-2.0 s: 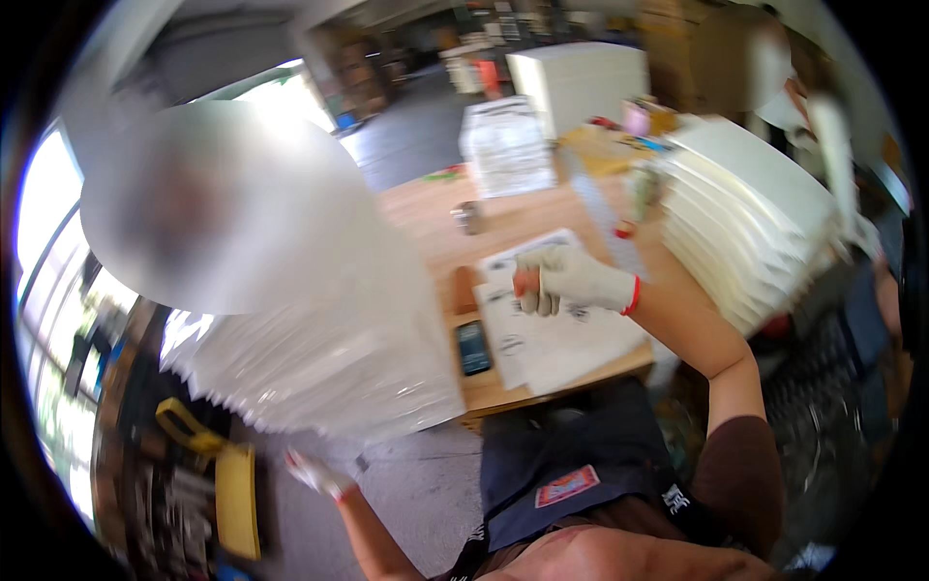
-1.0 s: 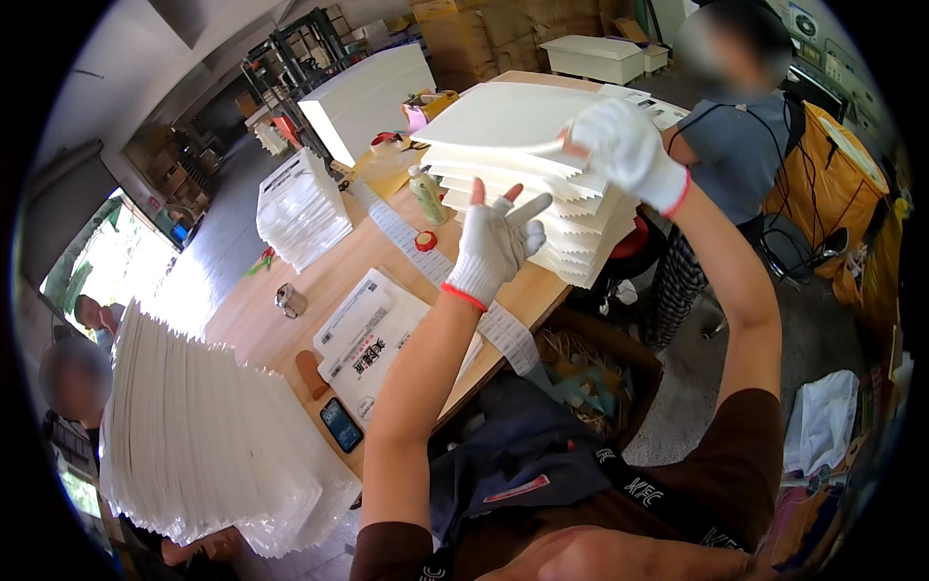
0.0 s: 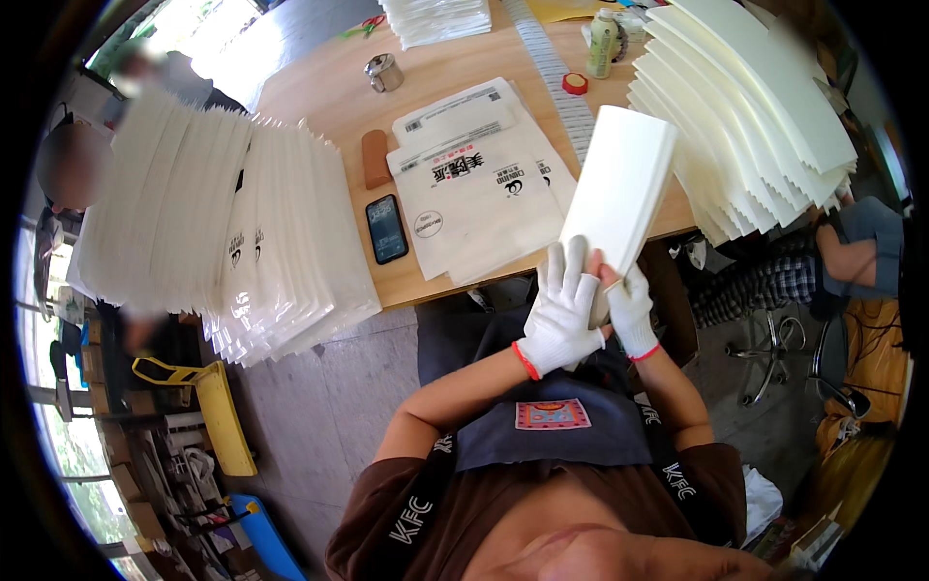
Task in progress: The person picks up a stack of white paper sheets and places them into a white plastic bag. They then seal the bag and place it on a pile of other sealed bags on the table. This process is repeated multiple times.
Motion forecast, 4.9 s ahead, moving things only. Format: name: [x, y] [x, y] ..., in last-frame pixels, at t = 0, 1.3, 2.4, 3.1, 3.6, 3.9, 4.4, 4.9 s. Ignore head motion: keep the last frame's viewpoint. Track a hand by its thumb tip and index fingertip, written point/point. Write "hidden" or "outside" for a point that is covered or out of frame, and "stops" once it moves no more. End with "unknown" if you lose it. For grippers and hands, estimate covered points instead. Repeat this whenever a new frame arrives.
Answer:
stack of white paper sheets: [617, 200] [575, 291] hidden hidden hidden hidden hidden hidden
printed white plastic bag: [486, 196] [495, 179] [513, 277] [509, 237] [500, 223] [500, 223] [496, 222] [490, 268]
long strip of barcode labels: [559, 87] [559, 87] [559, 87] [559, 87] [616, 188] [606, 182] [577, 131] [577, 131]
left hand: [602, 323]/[597, 257] [574, 283]/[587, 274] [466, 411]/[465, 411] [491, 352]/[489, 345] [595, 277]/[598, 280] [620, 280]/[624, 278] [479, 306]/[462, 298] [500, 375]/[497, 378]
right hand: [605, 267]/[604, 253] [582, 226]/[568, 220] [603, 370]/[613, 364] [637, 283]/[640, 278] [644, 292]/[647, 276] [652, 296]/[664, 293] [577, 274]/[571, 269] [435, 210]/[442, 211]

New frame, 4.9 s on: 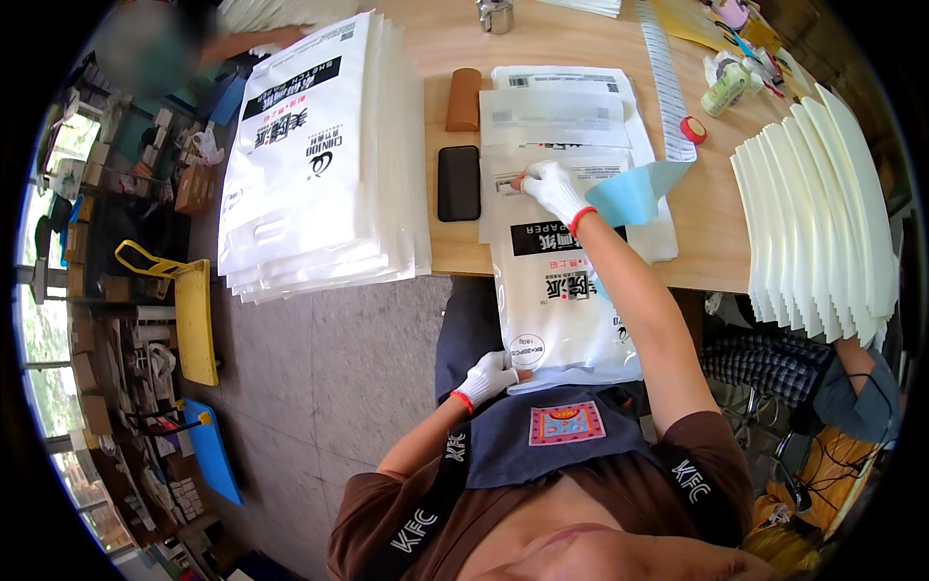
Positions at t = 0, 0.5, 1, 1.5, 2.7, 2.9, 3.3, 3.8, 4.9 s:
stack of white paper sheets: hidden hidden hidden [872, 210] [881, 216] [899, 236] [788, 290] [706, 238] [658, 282]
printed white plastic bag: [563, 269] [569, 266] [564, 262] [293, 129] [315, 151] stops
printed white plastic bag: hidden hidden [567, 169] [567, 169] [567, 169] [567, 169] [567, 169] [567, 169] [588, 198]
left hand: [528, 375]/[521, 375] [529, 368]/[521, 373] [508, 325]/[509, 302] [216, 230]/[214, 219] [758, 303]/[770, 284] [839, 249]/[833, 266] [738, 227]/[736, 213] [635, 342]/[665, 299] [577, 135]/[580, 114]
right hand: [521, 185]/[525, 187] [517, 178]/[522, 167] [621, 324]/[621, 319] [389, 177]/[413, 194] [871, 298]/[872, 283] [878, 303]/[883, 291] [827, 339]/[842, 305] [695, 298]/[703, 276] [659, 296]/[673, 285]

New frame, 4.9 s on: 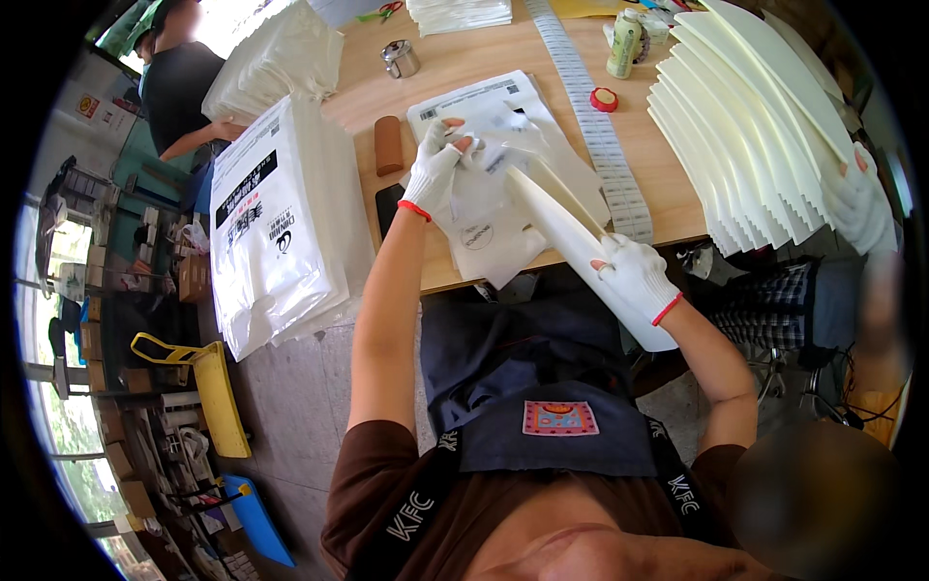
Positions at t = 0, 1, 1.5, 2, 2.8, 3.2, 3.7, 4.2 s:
stack of white paper sheets: [584, 250] [585, 309] hidden hidden hidden hidden hidden hidden
printed white plastic bag: [501, 196] [510, 196] [511, 232] [514, 270] [521, 218] stops
long strip of barcode labels: [598, 134] [598, 134] [598, 134] [598, 134] [598, 134] [628, 206] [621, 199] [607, 138]
left hand: [470, 145]/[470, 126] [560, 295]/[562, 294] [539, 303]/[540, 301] [456, 382]/[455, 374] [503, 346]/[498, 344] [610, 324]/[609, 316] [625, 302]/[626, 301] [480, 285]/[462, 276]
right hand: [596, 264]/[611, 250] [569, 239]/[558, 224] [567, 321]/[567, 305] [598, 372]/[608, 369] [648, 290]/[652, 286] [648, 297]/[649, 280] [651, 320]/[663, 314] [653, 306]/[656, 296]

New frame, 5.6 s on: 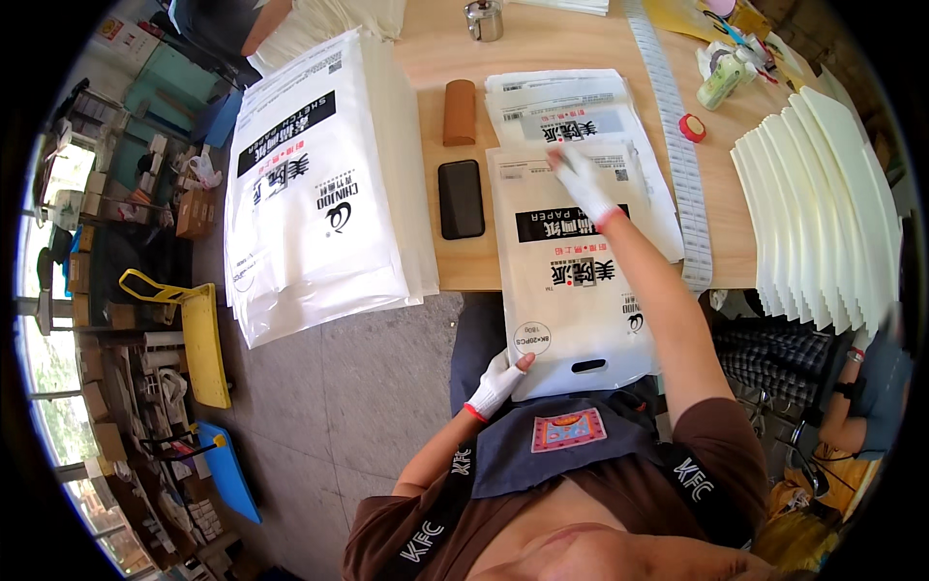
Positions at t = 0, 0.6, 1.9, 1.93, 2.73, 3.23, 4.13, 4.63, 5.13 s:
stack of white paper sheets: hidden [856, 193] [856, 193] [856, 193] [856, 193] [871, 206] [708, 254] [660, 268] [678, 282]
printed white plastic bag: [573, 269] [390, 198] [290, 181] stops
printed white plastic bag: [573, 128] [573, 128] [573, 128] [573, 128] [573, 128] [573, 128] [573, 128] [555, 167] [564, 179]
red tape roll: [692, 128] [692, 128] [666, 72] stops
left hand: [532, 356]/[531, 351] [319, 356]/[300, 322] [485, 359]/[476, 349] [486, 358]/[477, 348] [544, 343]/[549, 335] [827, 270]/[822, 282] [659, 357]/[682, 309] [592, 242]/[583, 241] [588, 193]/[590, 191]
right hand: [549, 169]/[553, 162] [518, 272]/[506, 272] [664, 81]/[686, 78] [663, 80]/[685, 77] [869, 347]/[875, 327] [877, 327]/[881, 322] [701, 311]/[707, 291] [686, 322]/[695, 290] [696, 335]/[705, 309]

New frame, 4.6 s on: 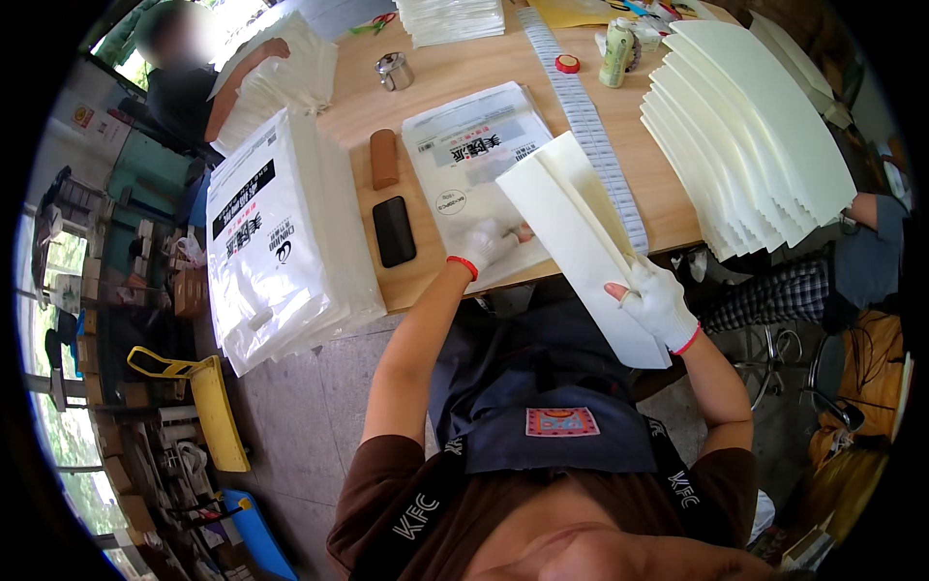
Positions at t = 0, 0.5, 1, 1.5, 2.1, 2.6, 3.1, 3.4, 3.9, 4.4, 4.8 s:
stack of white paper sheets: [584, 244] [605, 252] [603, 292] hidden hidden hidden hidden hidden hidden hidden hidden
printed white plastic bag: [476, 182] [489, 190] [475, 182] [543, 200] [494, 278] [510, 260] [502, 251] stops
long strip of barcode labels: [592, 131] [592, 131] [592, 131] [592, 131] [592, 131] [592, 131] [621, 196] [643, 214] [601, 144] [581, 151] [582, 139]
left hand: [521, 239]/[515, 242] [507, 196]/[509, 195] [549, 236]/[565, 217] [619, 304]/[630, 303] [461, 374]/[457, 373] [467, 378]/[458, 375] [565, 335]/[564, 313] [620, 307]/[618, 307] [611, 293]/[621, 292] [598, 293]/[602, 287] [483, 336]/[476, 325]
right hand: [613, 285]/[617, 253] [628, 295]/[633, 270] [588, 270]/[590, 248] [543, 251]/[544, 216] [598, 341]/[606, 338] [602, 340]/[614, 340] [631, 304]/[628, 297] [639, 304]/[642, 291] [653, 326]/[668, 316] [656, 308]/[660, 304] [565, 275]/[559, 266]

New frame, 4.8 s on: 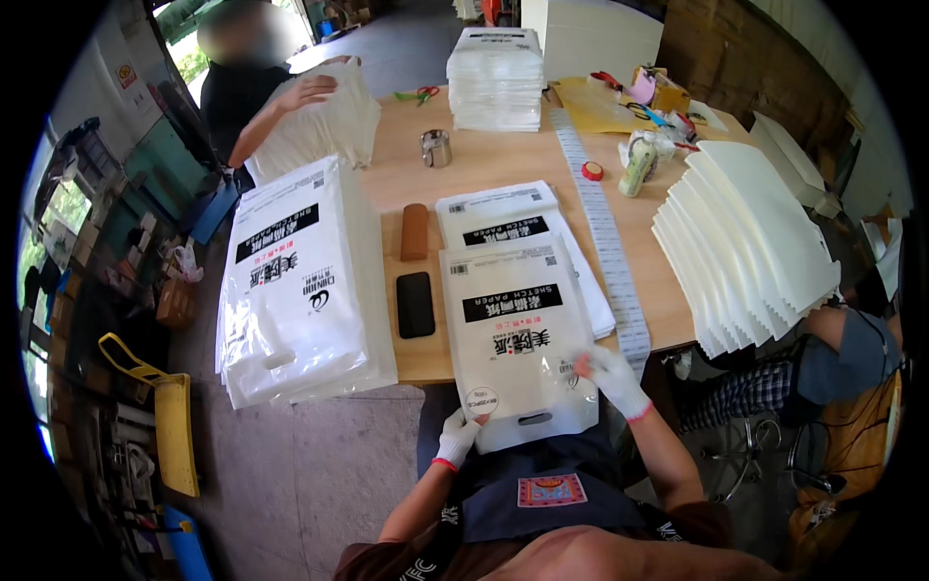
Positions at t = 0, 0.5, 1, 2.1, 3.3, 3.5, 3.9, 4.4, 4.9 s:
stack of white paper sheets: [777, 218] [777, 218] [777, 218] [777, 218] [777, 218] [777, 218] [777, 218] [786, 222] [722, 330]
printed white plastic bag: [518, 341] [518, 367] [521, 366] [484, 346] [293, 269] [302, 269] stops
left hand: [486, 416]/[479, 405] [503, 461]/[496, 461] [503, 464]/[497, 464] [451, 428]/[441, 380] [249, 271]/[243, 270] [247, 269]/[227, 250] [368, 350]/[356, 305] [706, 325]/[712, 312] [674, 315]/[676, 315]
right hand: [579, 368]/[574, 360] [476, 294]/[472, 296] [472, 305]/[471, 293] [554, 394]/[539, 390] [344, 277]/[366, 248] [374, 287]/[386, 258] [742, 327]/[739, 315] [802, 294]/[807, 288] [783, 355]/[790, 325]

